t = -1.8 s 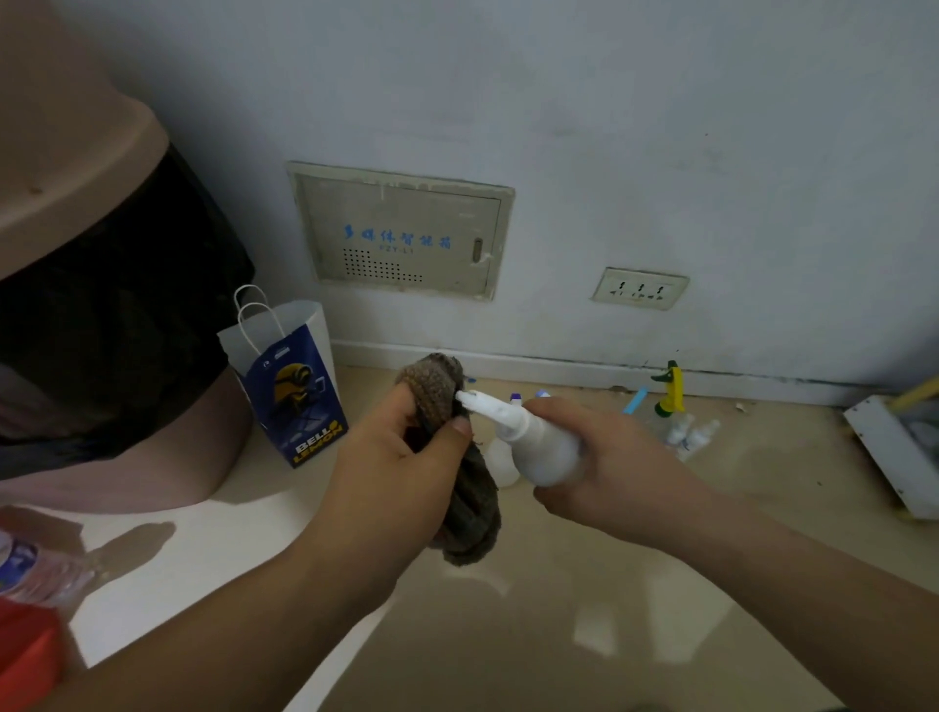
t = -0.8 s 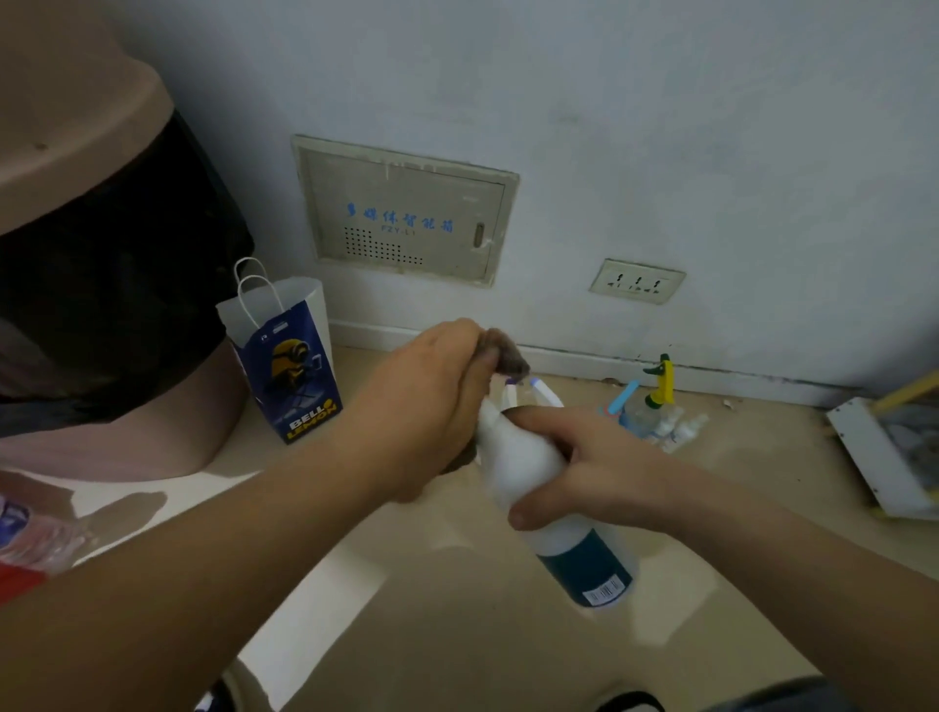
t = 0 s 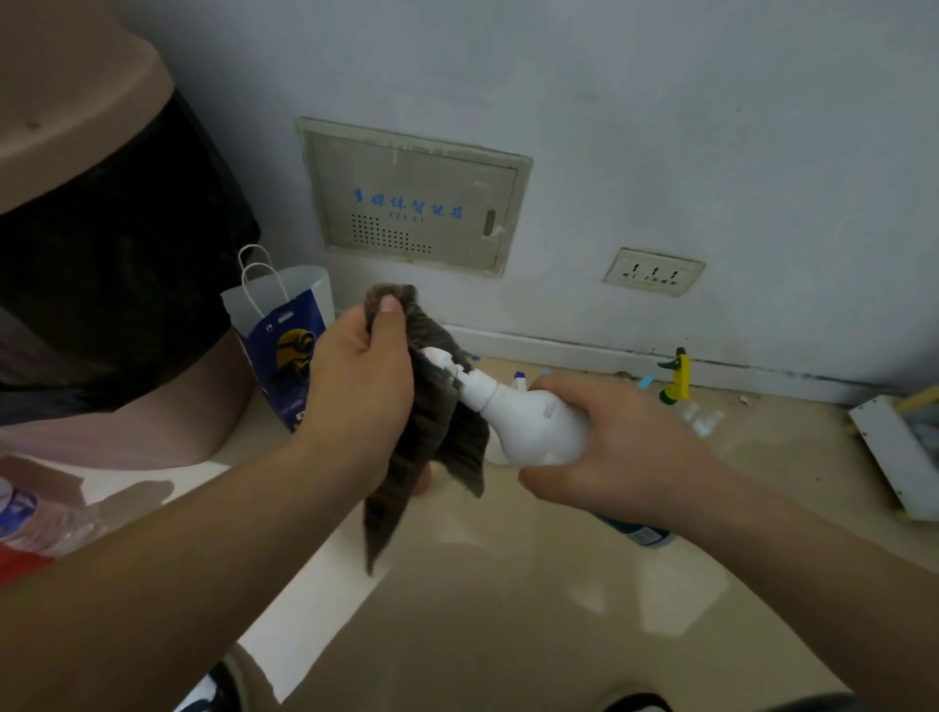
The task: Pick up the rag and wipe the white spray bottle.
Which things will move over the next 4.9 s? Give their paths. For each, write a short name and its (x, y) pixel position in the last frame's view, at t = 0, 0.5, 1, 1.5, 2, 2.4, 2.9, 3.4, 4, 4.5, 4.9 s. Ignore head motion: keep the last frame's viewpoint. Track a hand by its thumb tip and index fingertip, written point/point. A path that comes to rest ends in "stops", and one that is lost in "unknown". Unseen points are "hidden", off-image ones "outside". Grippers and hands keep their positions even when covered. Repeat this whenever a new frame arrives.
brown striped rag: (425, 411) (416, 383) (432, 449) (450, 441) (502, 365) (518, 394) (471, 420) (474, 402) (463, 379) (478, 412) (506, 419)
white spray bottle with teal label: (558, 440) (556, 459) (564, 452) (561, 476) (573, 526) (571, 511) (541, 464) (538, 446) (512, 424) (533, 429) (565, 345)
left hand: (388, 294)/(423, 315) (381, 318)/(406, 327) (412, 333)/(430, 348) (417, 368)/(440, 374) (523, 425)/(542, 375) (547, 445)/(590, 429) (463, 377)/(499, 381) (497, 410)/(507, 371) (565, 478)/(510, 376) (552, 481)/(531, 392) (585, 533)/(592, 431)
right hand: (526, 476)/(532, 419) (502, 463)/(509, 404) (506, 459)/(532, 395) (491, 469)/(534, 421) (493, 467)/(506, 430) (503, 456)/(532, 421) (483, 449)/(523, 403) (506, 398)/(507, 382) (548, 364)/(513, 378) (558, 333)/(524, 368) (549, 334)/(516, 371)

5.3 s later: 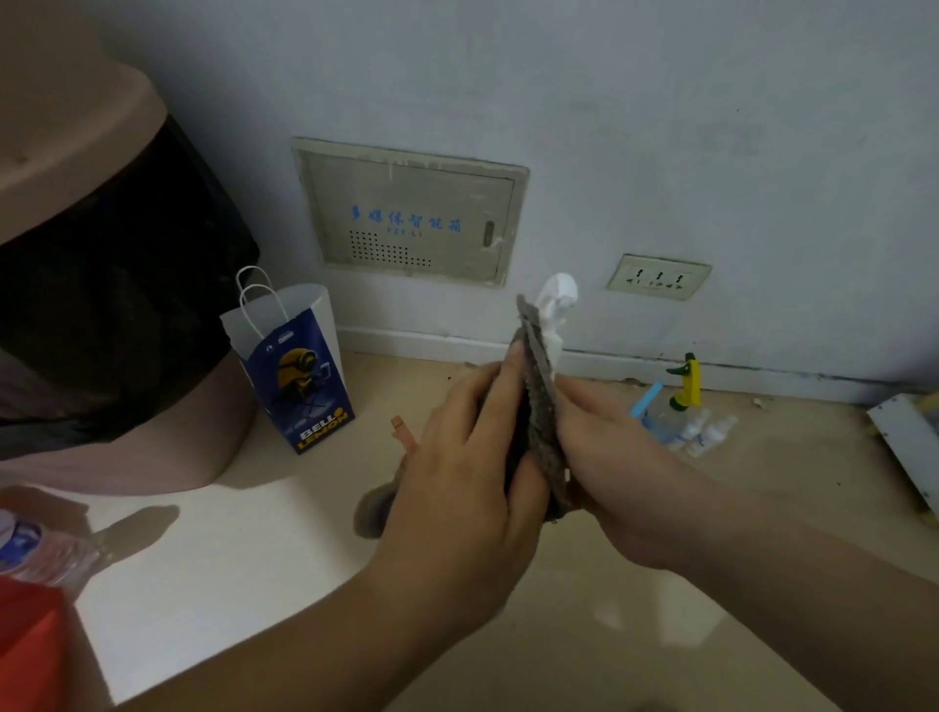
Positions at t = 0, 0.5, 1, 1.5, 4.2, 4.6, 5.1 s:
brown striped rag: (537, 418) (533, 438) (522, 407) (488, 500) (503, 455) (543, 431) (464, 413)
white spray bottle with teal label: (552, 345) (566, 358) (545, 466) (552, 433) (537, 436) (564, 384) (529, 413)
left hand: (539, 434)/(539, 354) (552, 480)/(543, 388) (516, 417)/(522, 402) (500, 436)/(503, 444) (545, 449)/(537, 414) (589, 481)/(562, 419) (504, 395)/(506, 412)
right hand: (519, 365)/(488, 399) (550, 347)/(517, 371) (552, 357)/(524, 377) (586, 341)/(559, 361) (505, 402)/(514, 376) (534, 371)/(553, 368) (541, 382)/(505, 403)

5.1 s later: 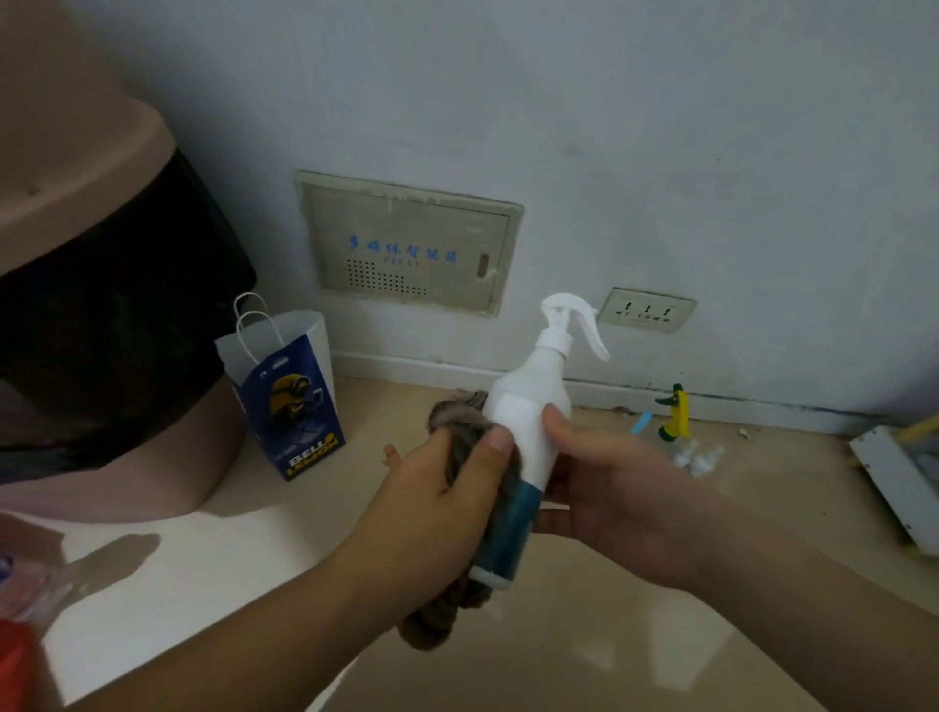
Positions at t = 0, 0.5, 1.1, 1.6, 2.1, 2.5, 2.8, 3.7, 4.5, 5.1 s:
brown striped rag: (462, 448) (471, 433) (470, 562) (497, 431) (431, 494) (453, 414) (458, 381) (506, 452) (446, 438) (440, 483)
white spray bottle with teal label: (525, 448) (510, 484) (526, 463) (534, 450) (487, 471) (505, 455) (494, 471) (499, 414) (508, 438) (495, 438)
left hand: (501, 431)/(503, 446) (461, 359)/(482, 391) (457, 440)/(472, 469) (536, 475)/(531, 395) (430, 398)/(455, 407) (502, 456)/(511, 399) (471, 399)/(456, 339) (536, 497)/(496, 414) (505, 473)/(526, 444) (527, 531)/(486, 441)
right hand: (537, 417)/(501, 436) (495, 452)/(479, 438) (535, 428)/(499, 429) (523, 417)/(492, 421) (506, 478)/(481, 426) (505, 478)/(481, 422) (483, 473)/(474, 420) (516, 478)/(498, 420) (510, 453)/(507, 400) (531, 428)/(522, 403)

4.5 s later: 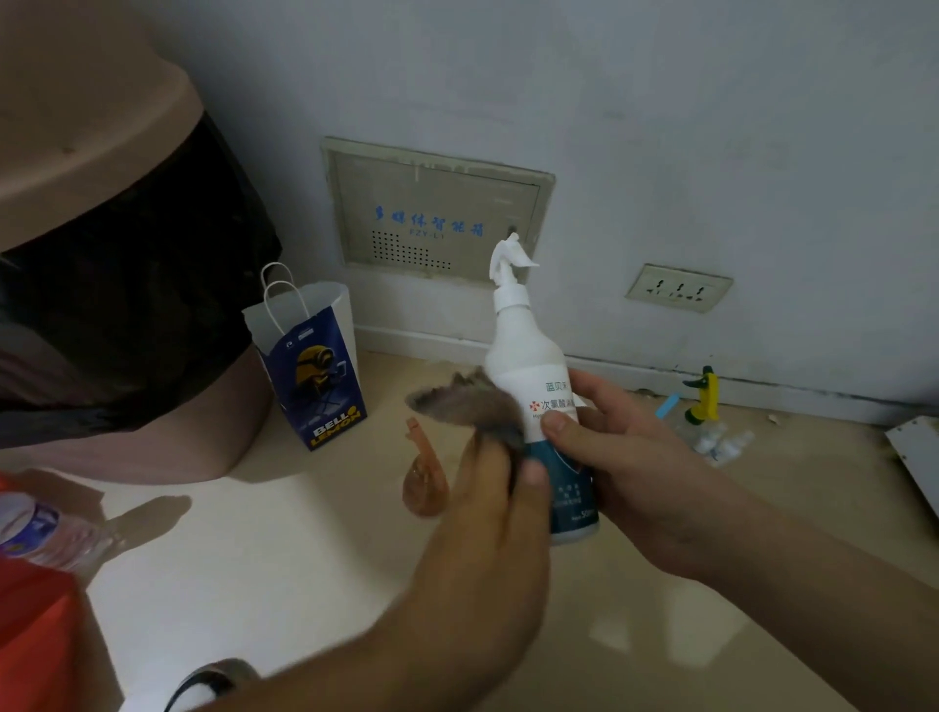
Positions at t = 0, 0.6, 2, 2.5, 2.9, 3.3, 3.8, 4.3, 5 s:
brown striped rag: (477, 408) (469, 454) (477, 413) (510, 434) (517, 434) (558, 458) (577, 377) (559, 385) (591, 403)
white spray bottle with teal label: (538, 411) (527, 411) (536, 436) (560, 477) (561, 494) (626, 379) (589, 434) (600, 424) (610, 430)
left hand: (538, 445)/(559, 416) (557, 504)/(516, 414) (586, 501)/(530, 410) (566, 565)/(560, 460) (562, 587)/(550, 454) (595, 530)/(602, 476) (544, 413)/(551, 372) (561, 426)/(567, 396) (557, 438)/(555, 385)
right hand: (541, 426)/(537, 374) (562, 401)/(552, 377) (572, 374)/(547, 408) (615, 334)/(642, 399) (585, 359)/(631, 415) (598, 364)/(632, 426) (630, 351)/(646, 406) (635, 349)/(645, 404) (641, 365)/(646, 407)

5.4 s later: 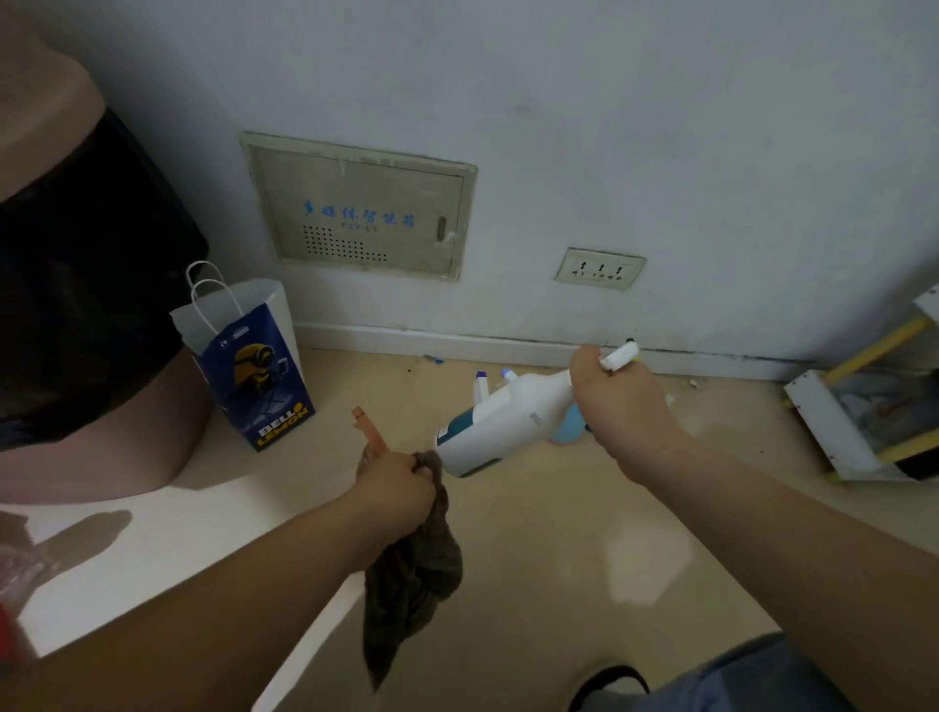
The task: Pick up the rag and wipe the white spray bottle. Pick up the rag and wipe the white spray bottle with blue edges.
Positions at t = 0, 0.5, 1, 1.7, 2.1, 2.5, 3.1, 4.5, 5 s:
brown striped rag: (411, 565) (387, 409) (394, 544) (411, 522) (426, 509) (422, 502) (455, 517) (453, 426) (497, 406)
white spray bottle with teal label: (511, 418) (456, 454) (433, 443) (428, 429) stops
white spray bottle with blue trigger: (481, 391) (481, 391) (481, 391) (481, 391) (453, 412) (453, 412) (528, 426) (542, 417) (544, 395)
left hand: (425, 471)/(378, 419) (408, 422)/(412, 417) (401, 471)/(393, 465) (429, 498)/(418, 495) (438, 478)/(431, 479) (433, 470)/(425, 465) (477, 472)/(475, 468) (446, 375)/(477, 346) (529, 475)/(552, 419)
right hand: (588, 347)/(580, 391) (486, 385)/(499, 424) (442, 396)/(464, 434) (460, 470)/(475, 465) (462, 422)/(480, 411) (466, 418)/(480, 410) (528, 381)/(530, 379) (559, 316)/(523, 327) (534, 327)/(518, 337)

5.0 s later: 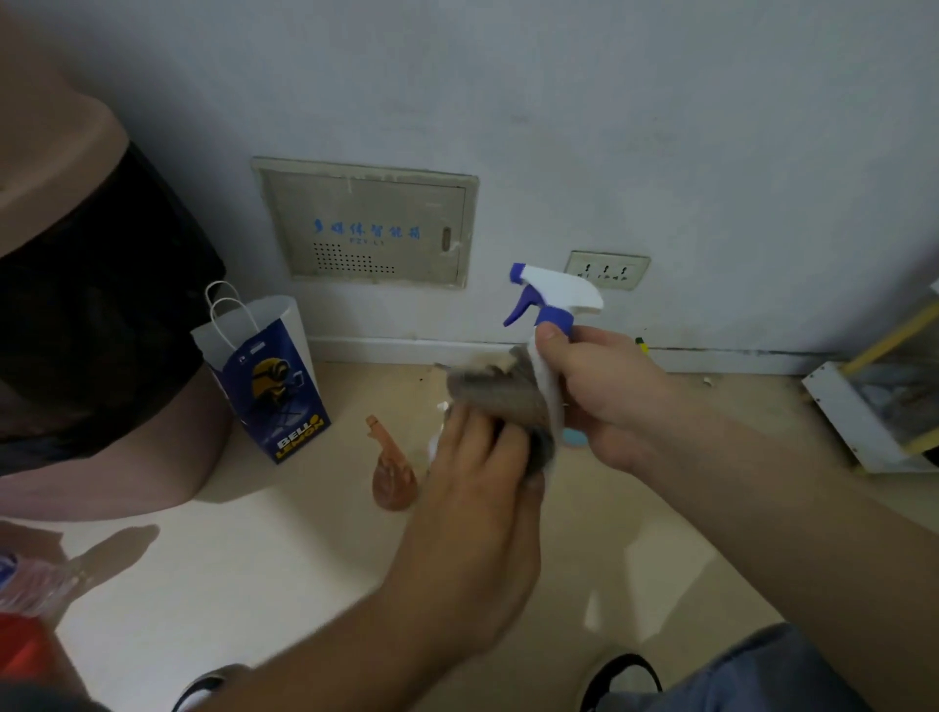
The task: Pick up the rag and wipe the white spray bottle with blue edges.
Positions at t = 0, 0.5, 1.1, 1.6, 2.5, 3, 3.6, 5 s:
brown striped rag: (502, 404) (442, 395) (444, 424) (470, 428) (421, 518) (492, 427) (478, 439) (428, 480)
white spray bottle with blue trigger: (544, 389) (496, 468) (490, 461) (503, 444) (466, 438) (504, 369) (490, 377) (507, 406)
left hand: (535, 470)/(556, 414) (475, 415)/(499, 420) (486, 456)/(488, 438) (490, 434)/(505, 418) (439, 400)/(474, 431) (518, 420)/(496, 389) (506, 410)/(494, 384) (430, 381)/(447, 403)
right hand: (536, 328)/(521, 338) (479, 386)/(475, 380) (469, 405)/(458, 402) (503, 368)/(499, 371) (499, 346)/(485, 344) (490, 358)/(491, 360) (480, 361)/(488, 358) (535, 321)/(511, 321)

